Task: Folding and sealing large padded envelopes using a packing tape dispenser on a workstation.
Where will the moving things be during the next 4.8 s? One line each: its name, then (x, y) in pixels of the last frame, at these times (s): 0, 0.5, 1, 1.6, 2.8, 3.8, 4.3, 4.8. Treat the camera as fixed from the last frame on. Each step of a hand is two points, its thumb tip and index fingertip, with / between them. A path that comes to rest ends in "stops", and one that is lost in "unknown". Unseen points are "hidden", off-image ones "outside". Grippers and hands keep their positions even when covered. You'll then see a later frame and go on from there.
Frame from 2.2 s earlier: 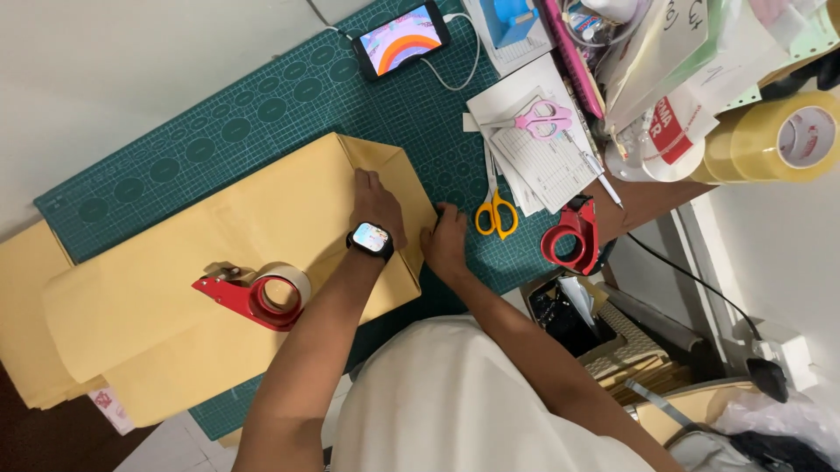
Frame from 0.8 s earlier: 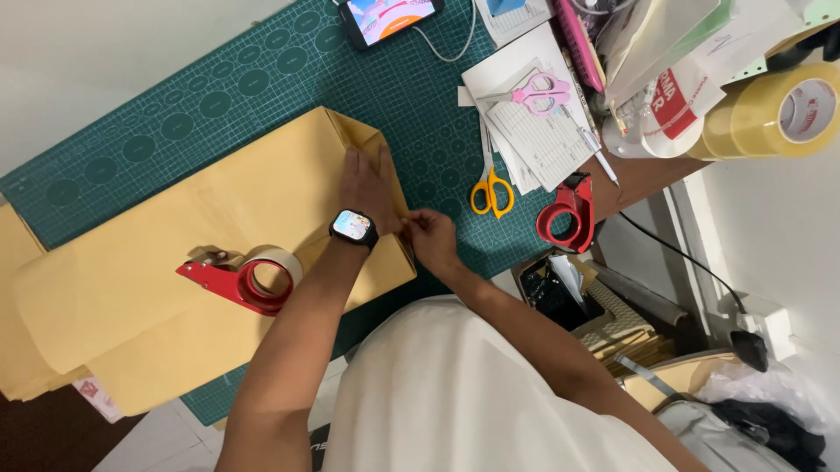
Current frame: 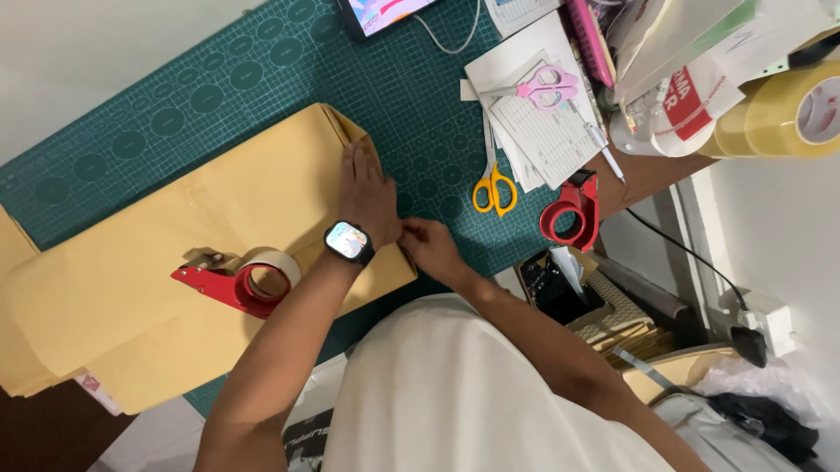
tan paper-wrapped parcel: (210, 254) (213, 254) (214, 256) (221, 267) (204, 263) (203, 261) (208, 259) (226, 244)
red tape dispenser: (239, 285) (239, 285) (239, 285) (239, 285) (386, 85) (374, 97) (419, 185) (432, 245)
nearly empty tape roll with white core: (268, 277) (268, 277) (268, 277) (268, 277) (406, 108) (398, 110) (432, 205) (442, 265)
left hand: (399, 200)/(377, 162) (378, 169)/(362, 172) (406, 207)/(388, 212) (390, 199)/(378, 214) (401, 197)/(386, 207) (399, 198)/(389, 203) (399, 209)/(386, 211) (393, 202)/(381, 210)
right hand: (403, 234)/(393, 232) (384, 240)/(389, 224) (397, 238)/(408, 258) (287, 263)/(277, 247) (387, 80)/(362, 50) (370, 89)/(346, 76) (419, 190)/(408, 162) (437, 252)/(428, 222)

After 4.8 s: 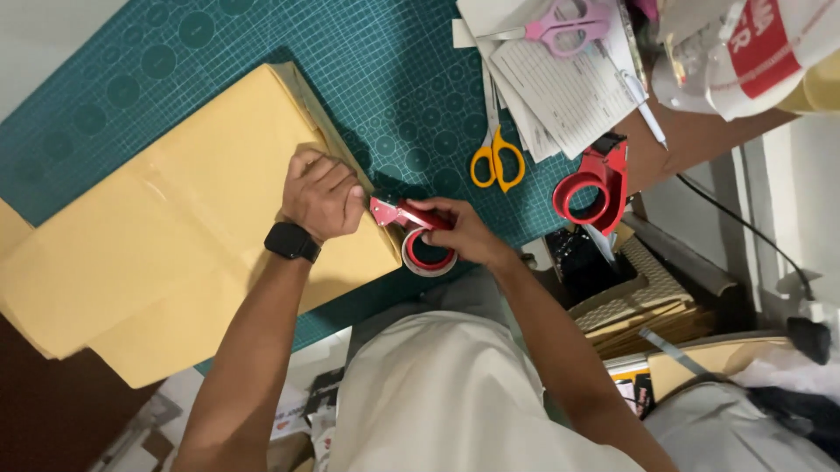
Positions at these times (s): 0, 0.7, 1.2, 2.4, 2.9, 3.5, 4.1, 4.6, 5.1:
tan paper-wrapped parcel: (197, 226) (202, 229) (204, 247) (204, 248) (204, 248) (204, 248) (204, 248) (205, 242) (222, 231)
red tape dispenser: (417, 229) (441, 277) (410, 307) (469, 329) (421, 302) (402, 69) (388, 88) (391, 148) (438, 275)
nearly empty tape roll with white core: (429, 252) (450, 299) (406, 325) (471, 352) (450, 249) (421, 104) (408, 124) (402, 175) (437, 298)
left hand: (358, 186)/(350, 193) (372, 179)/(357, 186) (415, 282)/(392, 279) (386, 332)/(380, 320) (358, 271)/(368, 262) (253, 17)/(253, 38) (257, 68)/(218, 79) (268, 49)/(264, 37) (425, 240)/(386, 229)
right hand: (420, 239)/(410, 204) (448, 295)/(438, 258) (412, 320)/(420, 286) (460, 368)/(467, 316) (440, 327)/(412, 303) (400, 69)/(386, 38) (388, 94)/(378, 64) (394, 164)/(389, 127) (437, 289)/(437, 254)

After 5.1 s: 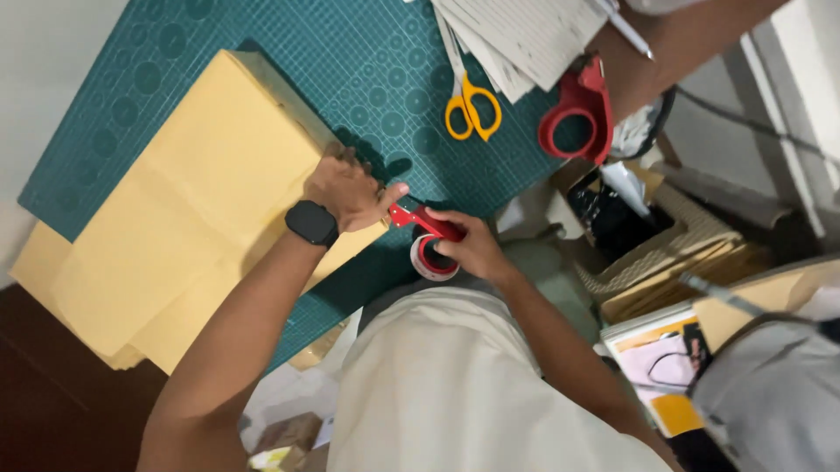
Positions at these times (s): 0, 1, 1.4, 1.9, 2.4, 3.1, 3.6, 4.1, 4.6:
tan paper-wrapped parcel: (223, 220) (219, 211) (224, 221) (206, 239) (206, 239) (206, 239) (200, 238) (190, 231) (197, 227)
red tape dispenser: (429, 232) (435, 267) (409, 297) (487, 273) (367, 266) (300, 3) (311, 90) (377, 170) (426, 259)
nearly empty tape roll with white core: (434, 257) (444, 288) (429, 306) (496, 306) (435, 203) (329, 21) (332, 110) (394, 194) (449, 284)
left hand: (402, 194)/(369, 193) (419, 227)/(391, 210) (417, 236)/(387, 220) (393, 292)/(384, 289) (320, 246)/(333, 241) (168, 35)/(170, 48) (183, 71)/(140, 50) (301, 114)/(297, 111) (369, 204)/(362, 201)
right hand: (428, 245)/(424, 210) (440, 277)/(427, 247) (416, 291)/(401, 277) (489, 295)/(482, 249) (406, 281)/(360, 267) (307, 11)/outside (319, 100)/(302, 63) (378, 183)/(361, 149) (440, 279)/(423, 248)

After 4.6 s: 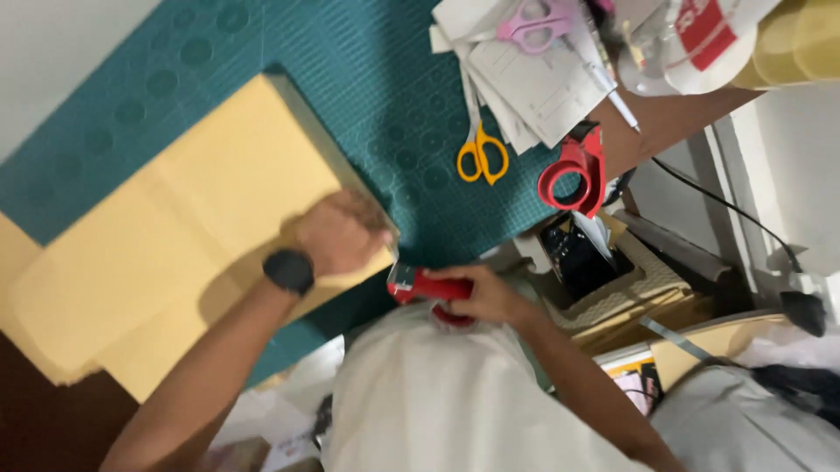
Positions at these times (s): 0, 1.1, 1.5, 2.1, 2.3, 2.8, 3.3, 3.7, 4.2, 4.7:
tan paper-wrapped parcel: (203, 239) (181, 268) (181, 268) (181, 268) (181, 268) (181, 268) (176, 267) (184, 260) stops
red tape dispenser: (433, 288) (472, 285) (465, 280) (443, 277) (443, 268) (437, 258) (432, 237) (415, 212) (455, 224) (452, 255)
nearly empty tape roll with white core: (454, 315) (486, 312) (480, 308) (454, 311) (448, 296) (455, 281) (461, 246) (438, 201) (474, 215) (479, 264)
left hand: (390, 233)/(379, 229) (422, 260)/(433, 260) (471, 297)/(464, 286) (439, 302)/(444, 287) (437, 290)/(432, 278) (424, 291)/(428, 278) (356, 223)/(349, 194) (351, 219)/(344, 190) (368, 256)/(376, 239) (467, 285)/(463, 285)
right hand: (447, 309)/(430, 278) (479, 304)/(470, 264) (475, 297)/(468, 255) (453, 294)/(450, 253) (448, 285)/(445, 244) (443, 273)/(420, 242) (441, 248)/(417, 232) (411, 223)/(404, 222) (447, 225)/(436, 225) (453, 251)/(428, 235)

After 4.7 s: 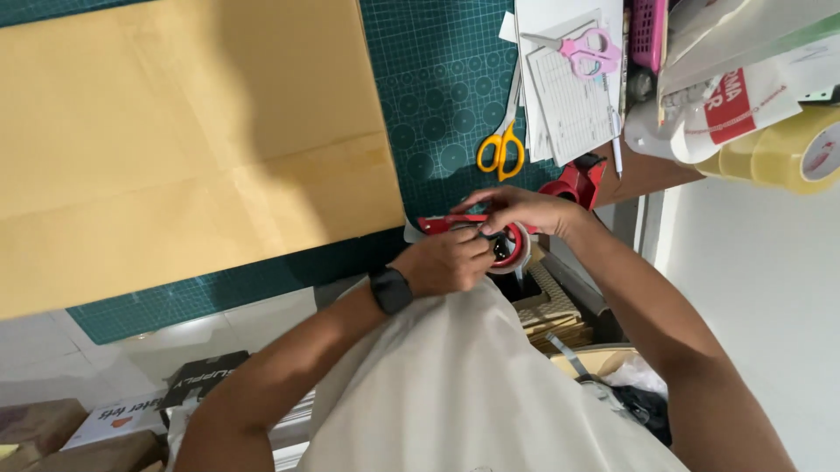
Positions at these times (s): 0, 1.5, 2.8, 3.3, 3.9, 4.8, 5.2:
red tape dispenser: (475, 232) (448, 183) (468, 216) (479, 191) (463, 189) stops
nearly empty tape roll with white core: (504, 246) (463, 164) (451, 249) (449, 231) (474, 253) hidden hidden
full roll of clear yellowish packing tape: (810, 151) (810, 151) (810, 151) (810, 151) (810, 151) (810, 151) outside
left hand: (490, 263)/(482, 262) (482, 179)/(487, 206) (452, 284)/(433, 264) (439, 269)/(425, 260) (460, 269)/(454, 249) (420, 251)/(416, 219) (412, 246)/(407, 217)
right hand: (483, 228)/(452, 206) (425, 184)/(428, 183) (488, 222)/(475, 199) (489, 194)/(492, 169) (502, 251)/(483, 207) (734, 197)/(783, 206) outside

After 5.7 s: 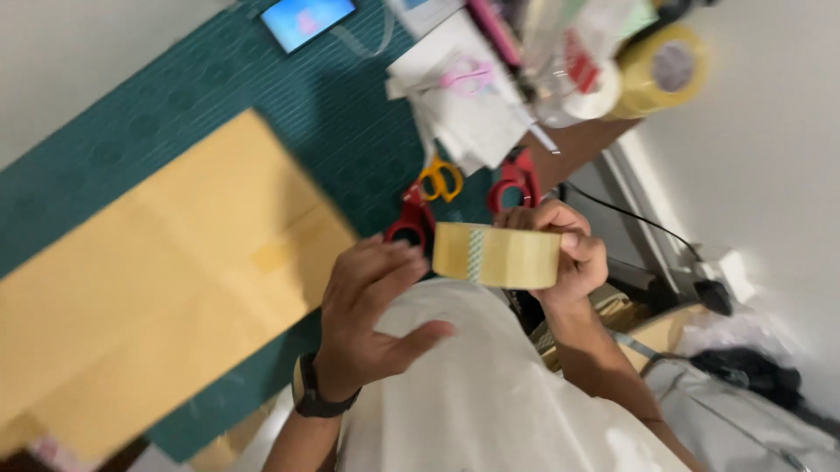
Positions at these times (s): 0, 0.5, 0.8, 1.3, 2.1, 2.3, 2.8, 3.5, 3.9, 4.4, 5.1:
full roll of clear yellowish packing tape: (496, 256) (417, 324) (420, 332) (444, 316) (457, 320) (465, 311) (488, 316) (379, 329) (372, 334) (376, 324) (378, 323)
left hand: (449, 325)/(420, 267) (431, 372)/(385, 291) (433, 366)/(400, 304) (435, 369)/(398, 297) (463, 392)/(418, 309) (476, 379)/(434, 305) (467, 357)/(445, 314) (390, 348)/(394, 305) (384, 355)/(385, 311) (381, 349)/(391, 308) (379, 345)/(387, 317)
right hand: (569, 242)/(534, 238) (508, 272)/(474, 274) (508, 279)/(476, 281) (511, 247)/(493, 267) (493, 256)/(491, 274) (492, 256)/(487, 268) (510, 255)/(507, 265) (433, 314)/(423, 300) (437, 316)/(409, 301) (465, 301)/(425, 298) (457, 298)/(415, 299)

